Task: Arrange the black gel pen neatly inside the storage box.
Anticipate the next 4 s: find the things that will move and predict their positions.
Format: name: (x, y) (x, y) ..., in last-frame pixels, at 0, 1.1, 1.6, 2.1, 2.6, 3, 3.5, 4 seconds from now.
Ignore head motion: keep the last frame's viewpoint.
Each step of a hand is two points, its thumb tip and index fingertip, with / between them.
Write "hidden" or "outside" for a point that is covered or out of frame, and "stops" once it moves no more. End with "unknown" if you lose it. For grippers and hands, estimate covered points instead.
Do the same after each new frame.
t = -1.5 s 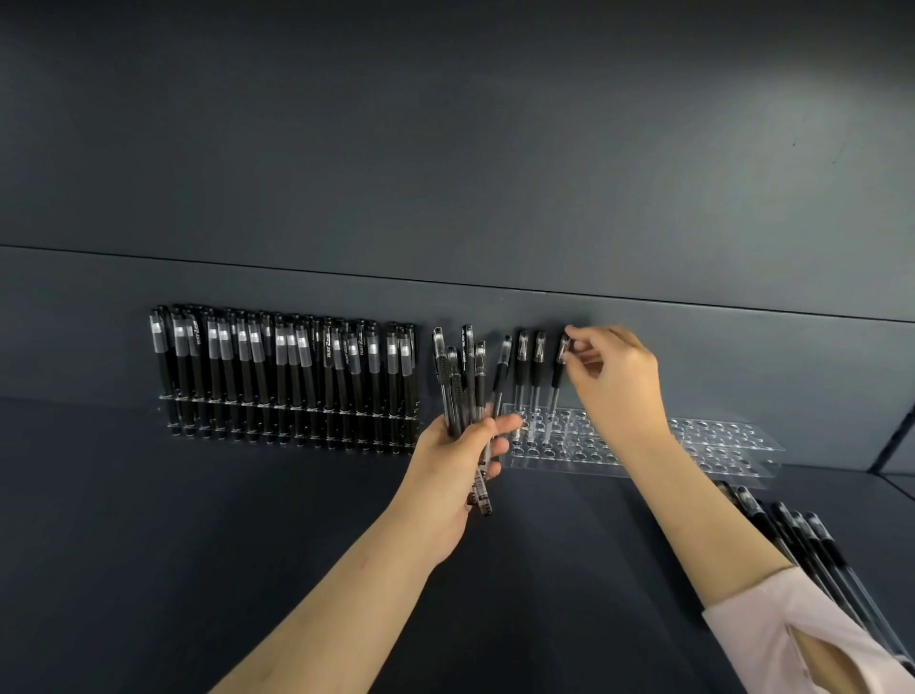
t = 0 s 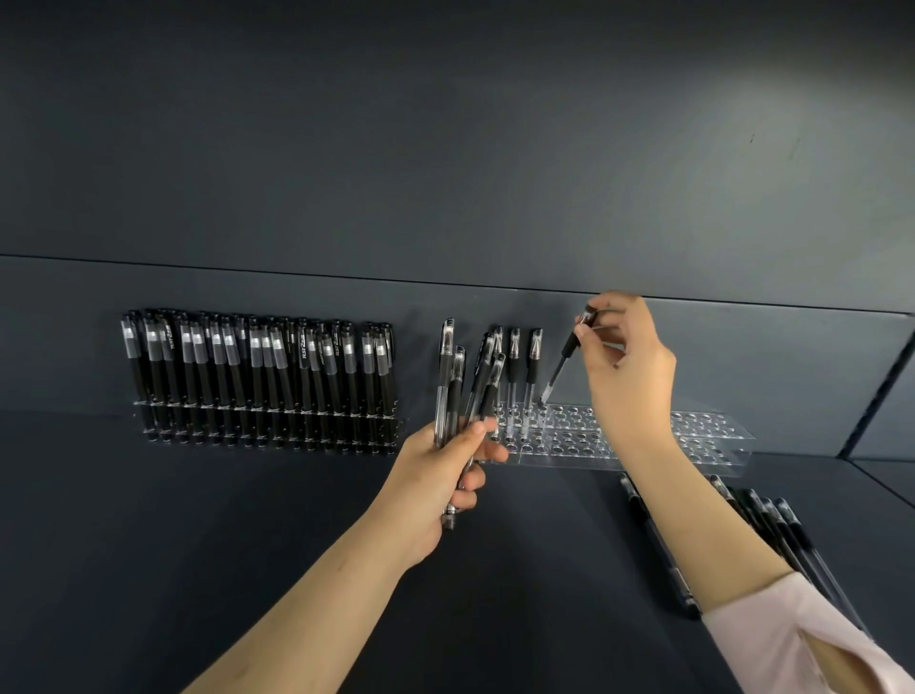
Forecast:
black gel pen: (568, 355) hidden (544, 379) stops
black gel pen: hidden (504, 390) (582, 371) (585, 361) (563, 377) stops
black gel pen: hidden hidden hidden hidden (495, 394) (515, 396) (626, 344) (587, 368)
left hand: (482, 425)/(496, 426) (498, 415)/(507, 424) (473, 416)/(488, 422) (467, 403)/(478, 432) (481, 415)/(487, 424) (498, 419)/(499, 429) (475, 413)/(498, 426) (480, 419)/(490, 433)
right hand: (586, 328)/(591, 307) (522, 359)/(520, 347) (640, 325)/(651, 320) (612, 319)/(612, 308) (578, 345)/(575, 324) (540, 359)/(538, 347) (663, 316)/(675, 303) (602, 335)/(604, 319)

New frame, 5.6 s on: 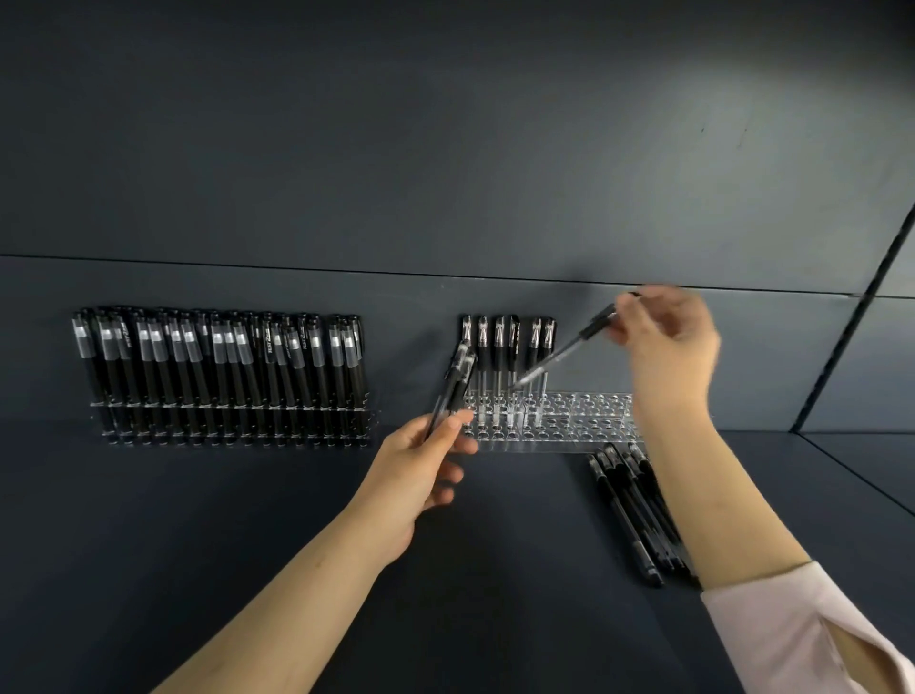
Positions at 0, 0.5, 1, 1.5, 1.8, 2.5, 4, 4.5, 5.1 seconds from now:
black gel pen: (575, 343) (575, 353) (559, 368) stops
black gel pen: hidden (468, 396) (473, 385) (555, 352) (600, 346) (573, 366) stops
black gel pen: hidden (449, 394) (453, 385) (457, 394) (445, 403) (464, 369) (591, 367) stops
bunch of black gel pens: (632, 515) (632, 515) (632, 515) (632, 515) (632, 515) (632, 515) (632, 515) (683, 521) (692, 527)
left hand: (459, 415)/(475, 414) (456, 414)/(469, 420) (461, 406)/(474, 411) (451, 407)/(475, 418) (432, 427)/(464, 428) (456, 420)/(478, 401) (516, 442)/(507, 393) (679, 482)/(579, 469) (677, 500)/(580, 459)
right hand: (623, 300)/(640, 291) (594, 318)/(591, 315) (547, 330)/(546, 313) (603, 312)/(618, 301) (631, 318)/(640, 300) (579, 333)/(577, 313) (606, 338)/(601, 308) (708, 451)/(696, 447) (734, 423)/(718, 430)

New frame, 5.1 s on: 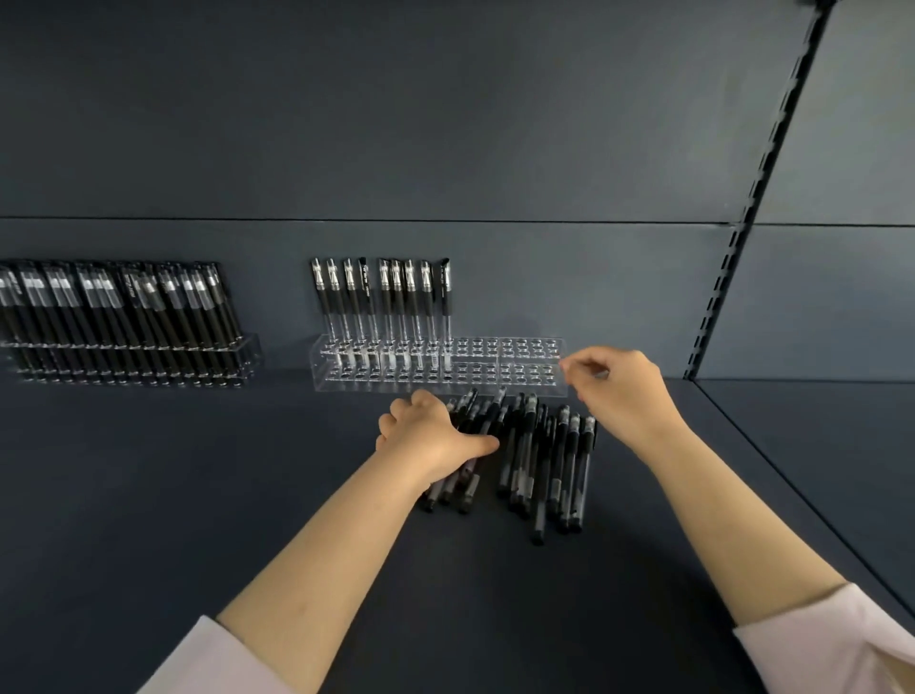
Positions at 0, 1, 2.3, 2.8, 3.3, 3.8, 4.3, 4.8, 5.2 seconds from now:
black gel pen: hidden hidden (470, 254) (443, 264) (423, 291) stops
black gel pen: hidden hidden hidden hidden hidden (425, 315) (484, 271) (467, 285) (462, 297)
bunch of black gel pens: (467, 451) (465, 437) (376, 366) (371, 359) (371, 358) (384, 354) (382, 358) (377, 357) (367, 345)
left hand: (498, 434)/(429, 398) (480, 445)/(459, 422) (410, 336)/(416, 331) (398, 342)/(406, 328) (405, 330)/(415, 327) (424, 325)/(436, 323) (417, 345)/(431, 341) (406, 332)/(415, 336) (398, 321)/(404, 322)
right hand: (572, 360)/(558, 368) (556, 374)/(545, 382) (535, 223)/(549, 207) (494, 239)/(498, 220) (467, 264)/(462, 246) (460, 267)/(458, 258) (526, 217)/(528, 216) (493, 246)/(493, 246) (485, 264)/(476, 249)

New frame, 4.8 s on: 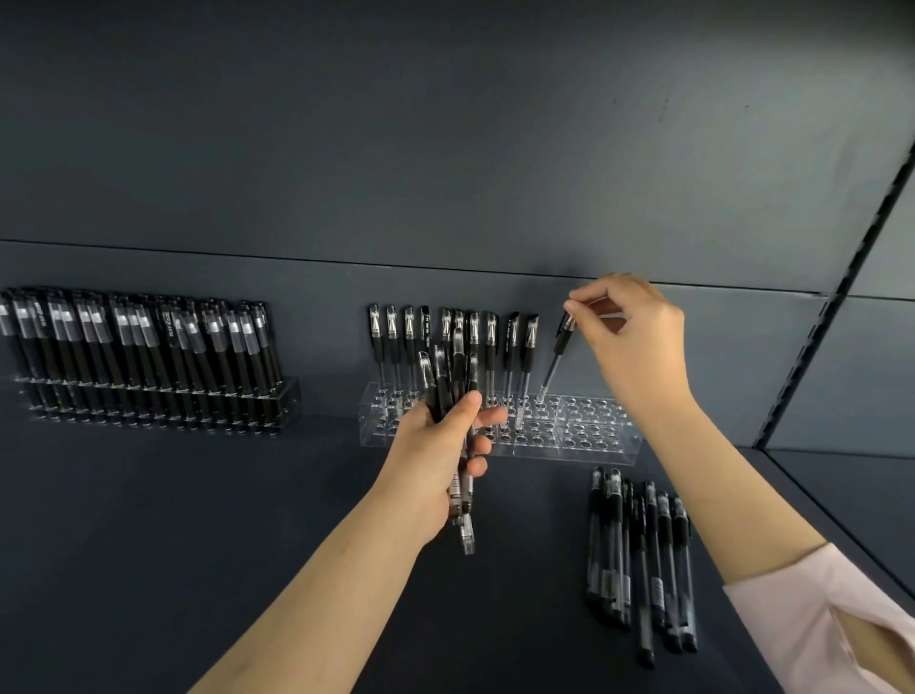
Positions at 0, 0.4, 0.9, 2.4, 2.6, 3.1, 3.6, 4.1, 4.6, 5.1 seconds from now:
black gel pen: (558, 352) (544, 361) hidden (543, 368) stops
black gel pen: hidden hidden (515, 375) (587, 344) (572, 354) (558, 368) stops
black gel pen: hidden hidden hidden (503, 358) (510, 350) (504, 359) (565, 375) (647, 334) (607, 348) (577, 368)
bunch of black gel pens: (456, 429) (447, 416) (464, 433) (472, 421) (472, 416) (470, 419) (502, 431) (502, 429) (510, 427) (515, 423)
left hand: (478, 395)/(485, 398) (472, 384)/(475, 384) (502, 396)/(508, 398) (496, 403)/(512, 381) (497, 398)/(510, 378) (497, 399)/(509, 384) (530, 412)/(544, 402) (525, 423)/(542, 414) (529, 440)/(547, 439) (532, 434)/(552, 428)
right hand: (575, 305)/(575, 306) (561, 322)/(550, 304) (553, 325)/(539, 317) (612, 302)/(615, 287) (586, 318)/(585, 303) (576, 332)/(569, 305) (591, 337)/(600, 315) (675, 306)/(703, 280) (622, 324)/(635, 295) (594, 354)/(592, 324)

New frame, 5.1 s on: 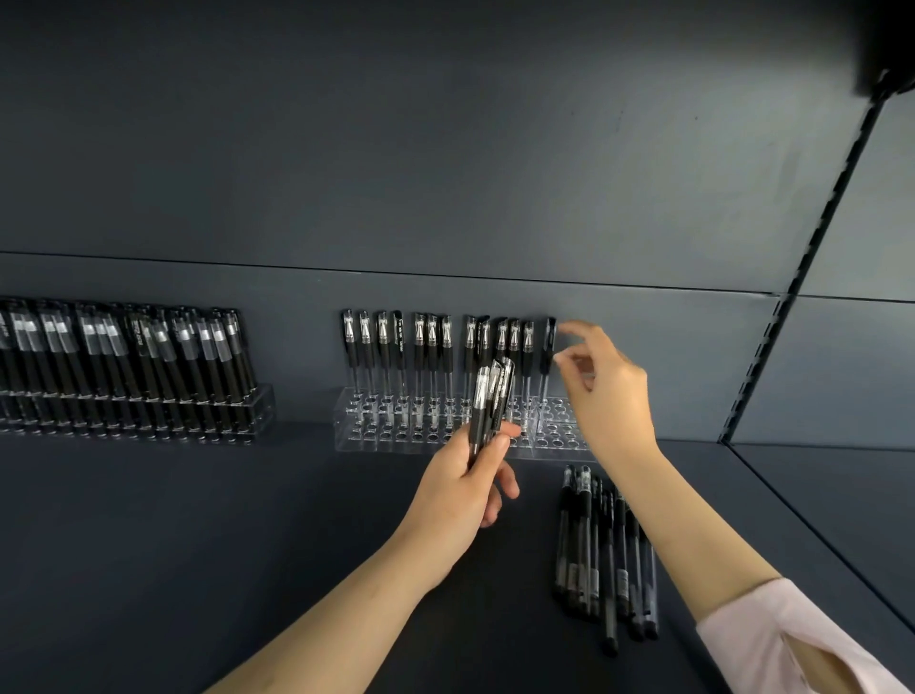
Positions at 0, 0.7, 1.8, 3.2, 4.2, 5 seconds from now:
black gel pen: hidden (513, 417) (590, 359) (559, 370) stops
black gel pen: hidden hidden hidden (510, 395) (630, 356) (577, 365)
black gel pen: hidden hidden hidden (493, 395) (479, 407) (482, 405)
left hand: (502, 433)/(521, 428) (509, 435)/(527, 457) (484, 418)/(495, 437) (496, 416)/(517, 434) (480, 423)/(485, 455) (484, 419)/(479, 459)
right hand: (562, 355)/(560, 326) (527, 372)/(517, 363) (620, 325)/(621, 322) (531, 360)/(521, 360) (680, 315)/(683, 309) (585, 327)/(586, 313)

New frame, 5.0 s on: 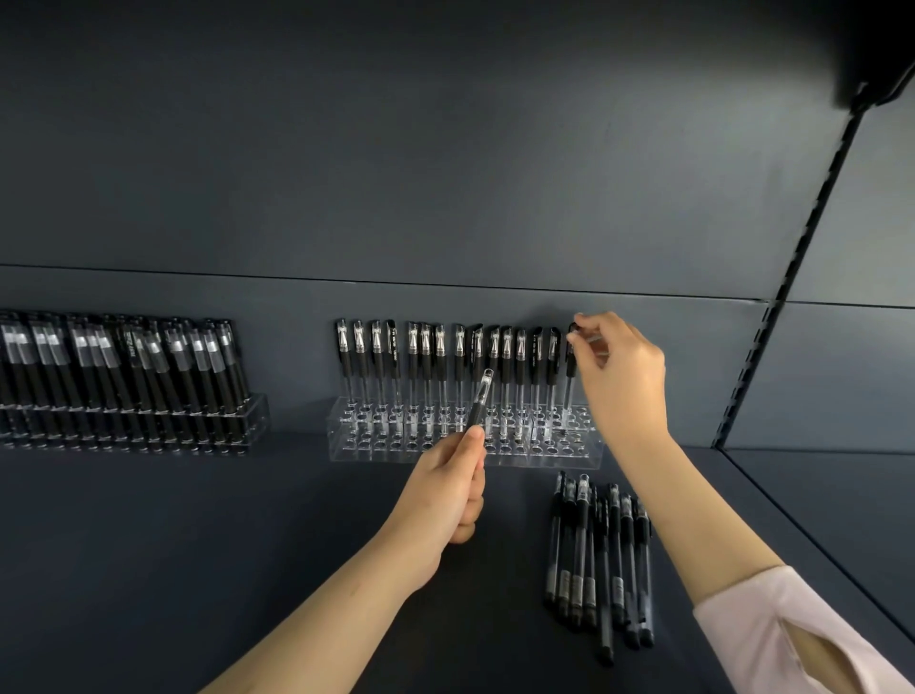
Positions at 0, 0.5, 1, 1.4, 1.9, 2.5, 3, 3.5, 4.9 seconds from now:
black gel pen: (476, 414) (475, 414) (518, 425) (615, 372) (613, 359) (585, 381) stops
bunch of black gel pens: (599, 561) (599, 561) (599, 561) (599, 561) (599, 561) (599, 561) (613, 561) (614, 558) (557, 516)
left hand: (478, 427)/(473, 467) (478, 426)/(475, 466) (518, 446)/(523, 487) (508, 456)/(491, 400) (503, 470)/(482, 407) (507, 465)/(484, 408) (647, 528)/(533, 491) (656, 530)/(549, 491) (595, 492)/(571, 499)
right hand: (577, 335)/(578, 321) (579, 349)/(592, 314) (536, 402)/(536, 388) (652, 331)/(671, 323) (636, 325)/(643, 312) (603, 349)/(605, 330) (676, 404)/(670, 399) (689, 420)/(681, 426) (598, 451)/(592, 460)

